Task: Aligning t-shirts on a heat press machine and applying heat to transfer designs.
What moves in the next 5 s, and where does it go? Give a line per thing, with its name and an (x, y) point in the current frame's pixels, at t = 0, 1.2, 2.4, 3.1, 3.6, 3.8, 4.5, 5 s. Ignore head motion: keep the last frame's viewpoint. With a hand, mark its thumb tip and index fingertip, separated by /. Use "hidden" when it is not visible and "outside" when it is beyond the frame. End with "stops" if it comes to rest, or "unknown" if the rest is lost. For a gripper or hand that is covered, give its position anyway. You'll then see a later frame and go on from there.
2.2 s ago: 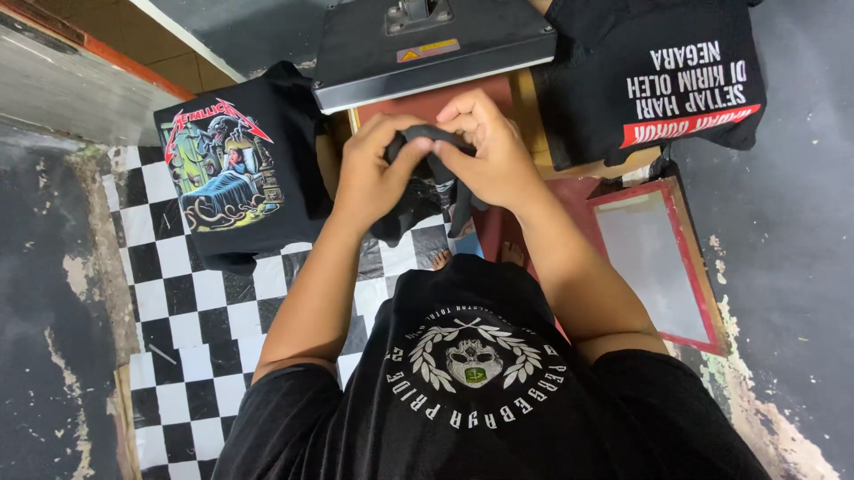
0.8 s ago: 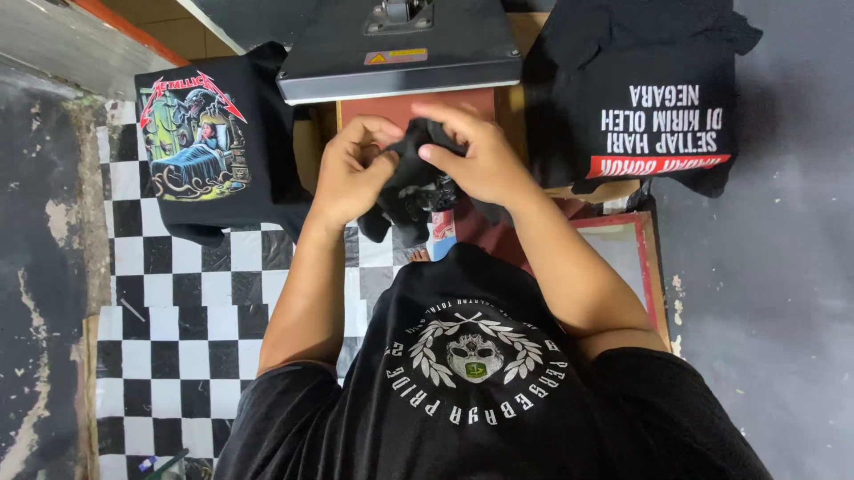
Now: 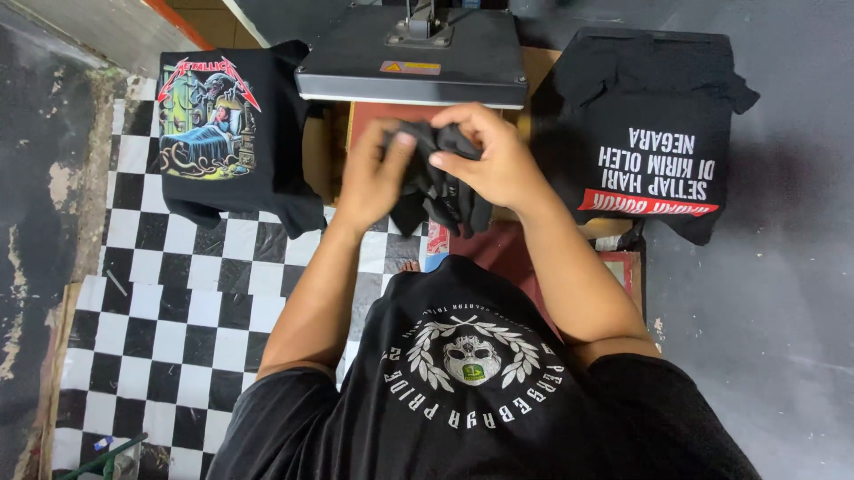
black Ramones t-shirt: (435, 176) (444, 179) (434, 163) (456, 175) (447, 177) (450, 185) (443, 176) (452, 167)
left hand: (407, 135)/(409, 128) (392, 117)/(442, 121) (388, 110)/(378, 79) (408, 142)/(407, 148) (414, 147)/(404, 151) (425, 159)/(423, 172) (406, 130)/(406, 144) (393, 137)/(397, 135)
right hand: (434, 158)/(431, 119) (505, 110)/(516, 102) (500, 130)/(500, 145) (492, 144)/(502, 130) (489, 137)/(523, 111) (482, 147)/(503, 123) (480, 139)/(488, 138) (496, 124)/(502, 126)

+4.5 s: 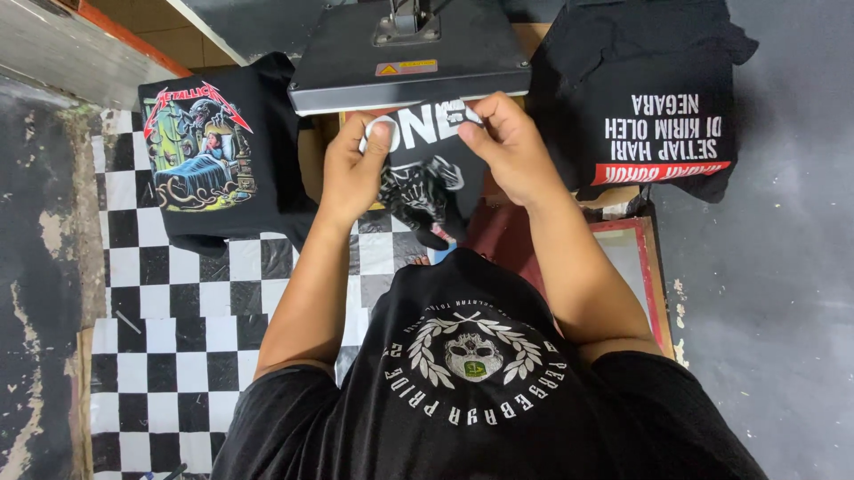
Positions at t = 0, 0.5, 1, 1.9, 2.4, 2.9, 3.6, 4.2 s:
black Ramones t-shirt: (427, 167) (434, 156) (429, 166) (450, 174) (434, 167) (461, 181) (432, 195) (421, 194)
left hand: (382, 124)/(385, 138) (370, 132)/(375, 130) (377, 150)/(370, 139) (423, 175)/(431, 163) (404, 131)/(416, 125) (433, 192)/(426, 184) (344, 190)/(331, 190) (345, 171)/(351, 178)
right hand: (460, 124)/(468, 122) (475, 107)/(481, 108) (471, 123)/(484, 116) (473, 137)/(489, 125) (464, 197)/(478, 144) (480, 147)/(496, 134) (503, 156)/(515, 153) (480, 166)/(482, 156)

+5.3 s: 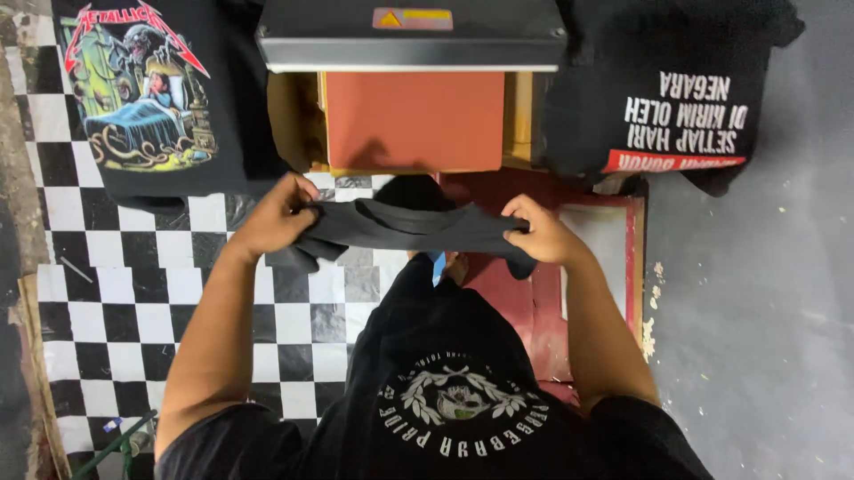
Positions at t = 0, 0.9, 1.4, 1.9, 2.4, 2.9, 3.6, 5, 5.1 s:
black Ramones t-shirt: (414, 227) (412, 117) (413, 142) (414, 157) (425, 184) (428, 97) (425, 118) (418, 133) (416, 129)
red sliding heat press platen: (414, 117) (414, 142) (415, 150) (417, 151) (417, 129) hidden hidden hidden hidden
left hand: (310, 215)/(314, 191) (340, 167)/(321, 169) (343, 208)/(326, 214) (324, 214)/(314, 219) (353, 224)/(347, 226) (342, 70)/(331, 51) (339, 182)/(325, 186) (332, 177)/(332, 188) (329, 172)/(326, 185)
right hand: (509, 237)/(506, 213) (501, 165)/(512, 163) (498, 210)/(509, 214) (511, 220)/(517, 219) (485, 224)/(499, 221) (526, 86)/(542, 51) (528, 177)/(531, 181) (503, 182)/(510, 182) (498, 181)/(508, 179)

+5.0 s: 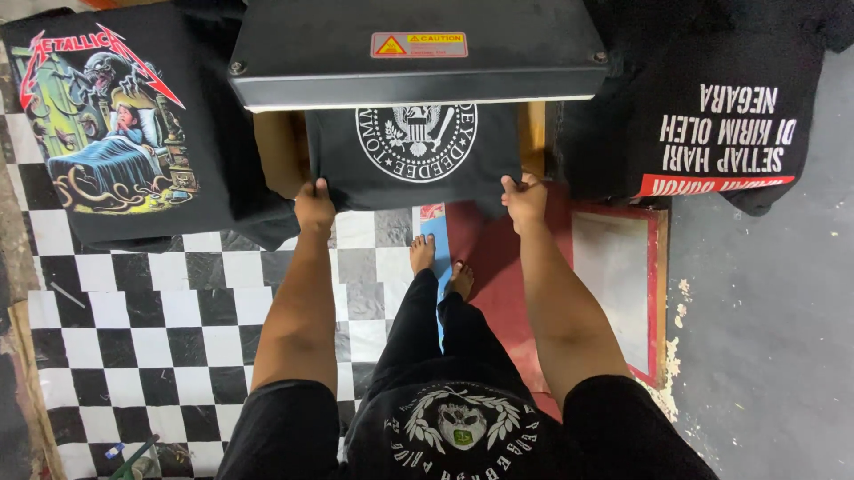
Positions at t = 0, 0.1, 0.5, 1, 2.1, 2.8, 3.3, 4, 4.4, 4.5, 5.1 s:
black Ramones t-shirt: (414, 153) (410, 147) (393, 114) (422, 54) (422, 54) (422, 54) (422, 54) hidden hidden hidden hidden
black heat press lid with lever handle: (419, 40) (419, 40) (419, 40) (419, 40) (419, 40) outside outside (404, 16) (415, 81) (416, 81) (417, 90)
left hand: (320, 174)/(321, 185) (317, 169)/(314, 181) (324, 180)/(315, 142) (389, 179)/(382, 146) outside outside outside (398, 167)/(411, 157) (410, 196)/(410, 191) stops
right hand: (504, 176)/(511, 176) (498, 175)/(509, 172) (486, 185)/(496, 146) (464, 165)/(465, 140) outside outside unknown

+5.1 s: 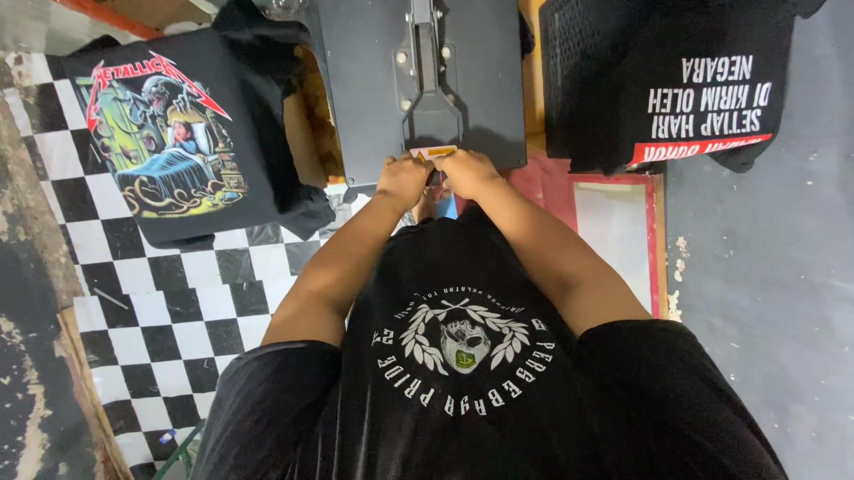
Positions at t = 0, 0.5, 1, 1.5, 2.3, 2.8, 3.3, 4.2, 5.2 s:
black heat press lid with lever handle: (424, 80) (432, 80) (438, 62) (434, 52) (435, 64) (430, 56) (427, 57) (439, 9) outside
left hand: (420, 178)/(426, 173) (422, 167)/(429, 166) (433, 168)/(434, 153) (427, 157)/(432, 155) (431, 172)/(433, 160) (430, 179)/(431, 161) (423, 166)/(429, 159) (443, 158)/(434, 124) outside
right hand: (444, 185)/(437, 171) (451, 175)/(443, 162) (456, 164)/(452, 152) (456, 166)/(452, 153) (453, 176)/(448, 156) (453, 176)/(447, 158) (449, 179)/(443, 161) (470, 147)/(465, 123) outside

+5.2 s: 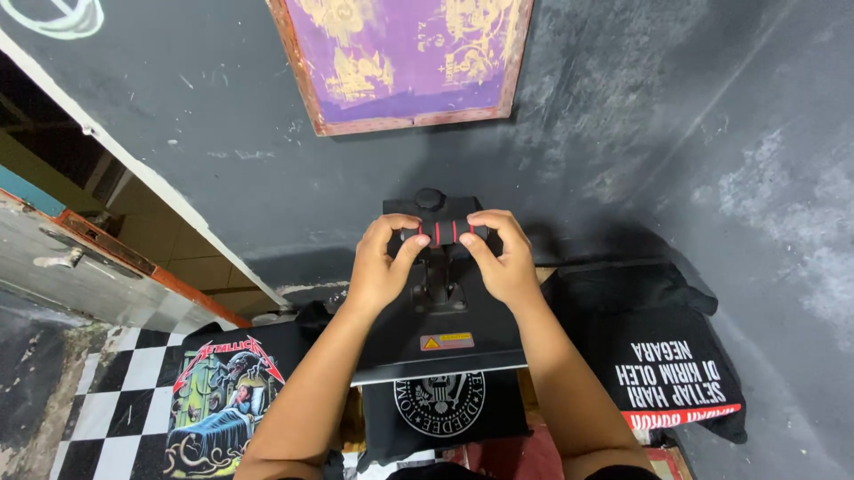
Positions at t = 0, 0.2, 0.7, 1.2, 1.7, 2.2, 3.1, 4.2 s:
black Ramones t-shirt: (440, 411) (440, 411) (440, 411) (421, 404) (433, 419) (429, 431) (409, 447) (413, 382)
black heat press lid with lever handle: (440, 307) (440, 300) (433, 333) stops
left hand: (425, 237)/(415, 226) (422, 229)/(415, 211) (390, 363)/(395, 356) (399, 456)/(394, 430) (362, 451)/(347, 455) outside outside (337, 455)/(340, 425)
right hand: (465, 234)/(470, 221) (470, 228)/(476, 206) (476, 341)/(473, 331) (444, 449)/(446, 426) (508, 448)/(522, 443) outside outside (482, 442)/(485, 413)

